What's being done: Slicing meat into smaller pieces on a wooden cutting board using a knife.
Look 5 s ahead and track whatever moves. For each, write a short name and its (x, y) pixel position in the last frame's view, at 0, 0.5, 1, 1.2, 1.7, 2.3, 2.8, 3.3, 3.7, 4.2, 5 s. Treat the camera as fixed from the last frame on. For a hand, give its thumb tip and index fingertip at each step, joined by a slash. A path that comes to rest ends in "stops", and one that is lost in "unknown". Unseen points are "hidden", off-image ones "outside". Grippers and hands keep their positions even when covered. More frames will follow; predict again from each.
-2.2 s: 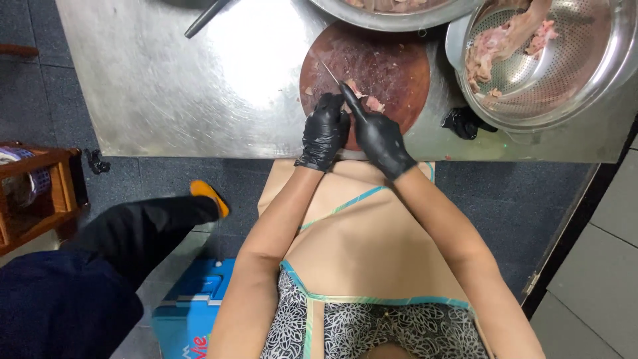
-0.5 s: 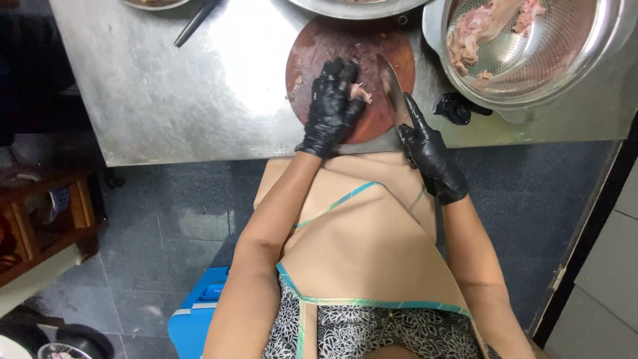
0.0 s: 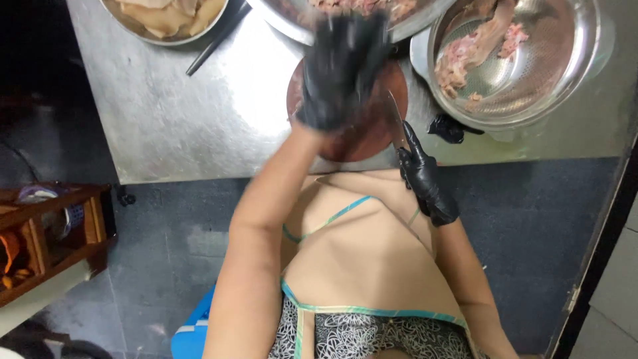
kitchen knife with black handle: (399, 125) (383, 119) (398, 131) (406, 138) (473, 155) (536, 157) (396, 149) (340, 132) (308, 131) (280, 107) (312, 123)
long piece of pale pink meat: (476, 48) (476, 48) (476, 48) (476, 48) (488, 29) (480, 48) (360, 95) (351, 98) (345, 102) (332, 90) (335, 99)
left hand: (366, 90)/(362, 78) (304, 103)/(298, 87) (300, 89)/(295, 80) (334, 65)/(342, 44) (478, 45)/(481, 25) (483, 54)/(480, 25) (343, 114)/(343, 79) (320, 127)/(305, 118) (312, 138)/(311, 127) (305, 133)/(304, 122) (306, 122)/(299, 115)
right hand: (397, 154)/(402, 135) (389, 155)/(390, 137) (398, 159)/(399, 145) (402, 168)/(405, 147) (442, 189)/(439, 170) (476, 180)/(491, 159) (407, 174)/(412, 151) (365, 164)/(359, 141) (347, 171)/(336, 140) (324, 136)/(310, 112) (343, 153)/(339, 133)

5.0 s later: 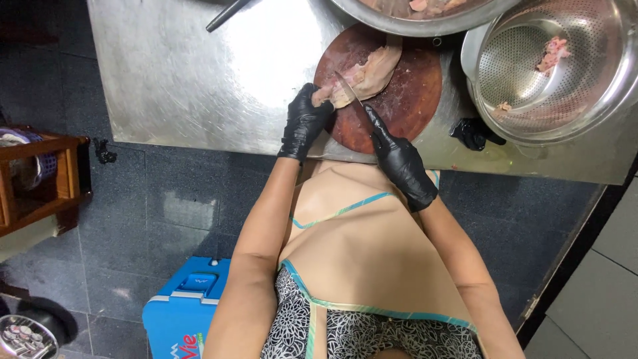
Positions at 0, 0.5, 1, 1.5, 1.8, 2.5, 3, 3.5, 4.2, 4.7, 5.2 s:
kitchen knife with black handle: (361, 103) (374, 107) (406, 99) (398, 98) stops
long piece of pale pink meat: (363, 81) (364, 88) (344, 91) (343, 106) (356, 94) (372, 112) (376, 88) (377, 100) (376, 102) (362, 101) (357, 98)
left hand: (331, 101)/(324, 91) (332, 107)/(327, 97) (317, 109)/(318, 94) (333, 107)/(339, 78) (367, 89)/(356, 76) (354, 96)/(350, 85) (372, 106)/(362, 65) (386, 89)/(385, 77) (377, 123)/(377, 91) (367, 112)/(360, 87) (359, 105)/(358, 98)
right hand: (373, 139)/(371, 118) (382, 143)/(380, 120) (408, 122)/(411, 104) (350, 104)/(353, 78) (365, 102)/(367, 82) (372, 96)/(359, 122) (381, 95)/(361, 87) (378, 117)/(379, 101) (365, 105)/(375, 84) (349, 109)/(365, 86) (347, 107)/(359, 80)

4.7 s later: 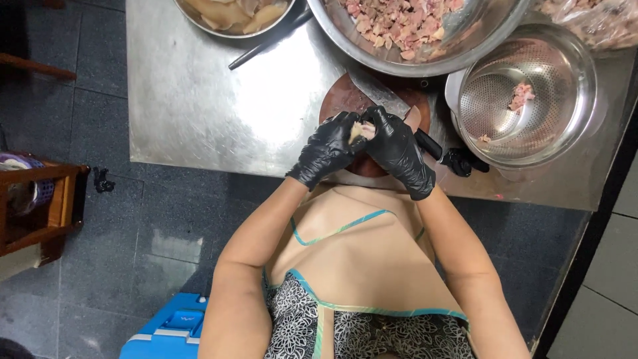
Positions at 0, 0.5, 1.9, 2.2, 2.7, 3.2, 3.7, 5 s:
kitchen knife with black handle: (391, 108) (391, 108) (418, 122) (402, 134) (382, 143) (390, 127) (392, 110) (374, 133)
long piece of pale pink meat: (363, 131) (358, 128) (374, 125) (371, 128) (381, 121) (372, 137) (383, 130) (367, 139)
left hand: (367, 139)/(361, 119) (360, 134)/(359, 128) (371, 134)/(365, 122) (369, 131)/(365, 128) (370, 135)/(368, 122) (377, 134)/(374, 115) (380, 136)/(379, 129) (357, 158)/(353, 145)
right hand: (352, 136)/(365, 117) (351, 133)/(361, 111) (403, 167)/(410, 144) (390, 153)/(400, 133) (382, 154)/(396, 124) (383, 148)/(386, 124) (382, 140)/(385, 127) (364, 147)/(374, 136)

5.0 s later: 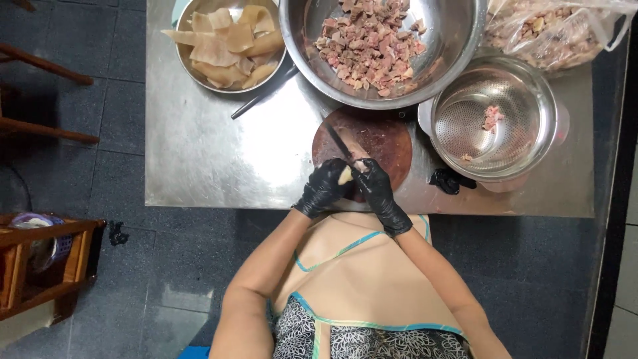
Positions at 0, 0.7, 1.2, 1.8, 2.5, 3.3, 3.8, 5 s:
kitchen knife with black handle: (345, 152) (359, 134) (373, 140) (339, 156) (340, 153) (357, 138) (338, 152) (345, 158)
long piece of pale pink meat: (353, 166) (347, 163) (337, 157) (345, 152) (349, 155) (344, 157) (347, 154) (348, 167)
left hand: (347, 184)/(342, 173) (353, 171)/(344, 156) (337, 165)/(329, 153) (353, 166)/(345, 154) (348, 173)/(345, 166) (359, 166)/(354, 165) (351, 169)/(349, 172) (351, 181)/(349, 185)
right hand: (349, 172)/(358, 161) (374, 154)/(369, 148) (380, 166)/(389, 148) (357, 177)/(364, 152) (365, 180)/(349, 168) (372, 159)/(362, 165) (354, 168)/(357, 147) (363, 178)/(356, 164)

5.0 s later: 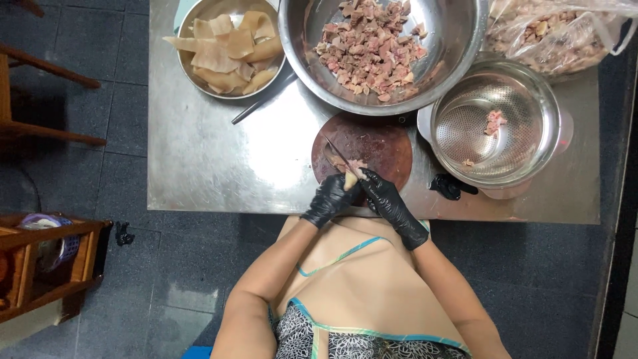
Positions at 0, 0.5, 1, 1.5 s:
left hand: (353, 187)/(351, 191) (364, 183)/(366, 186) (357, 155)/(365, 160) (360, 170)/(364, 159)

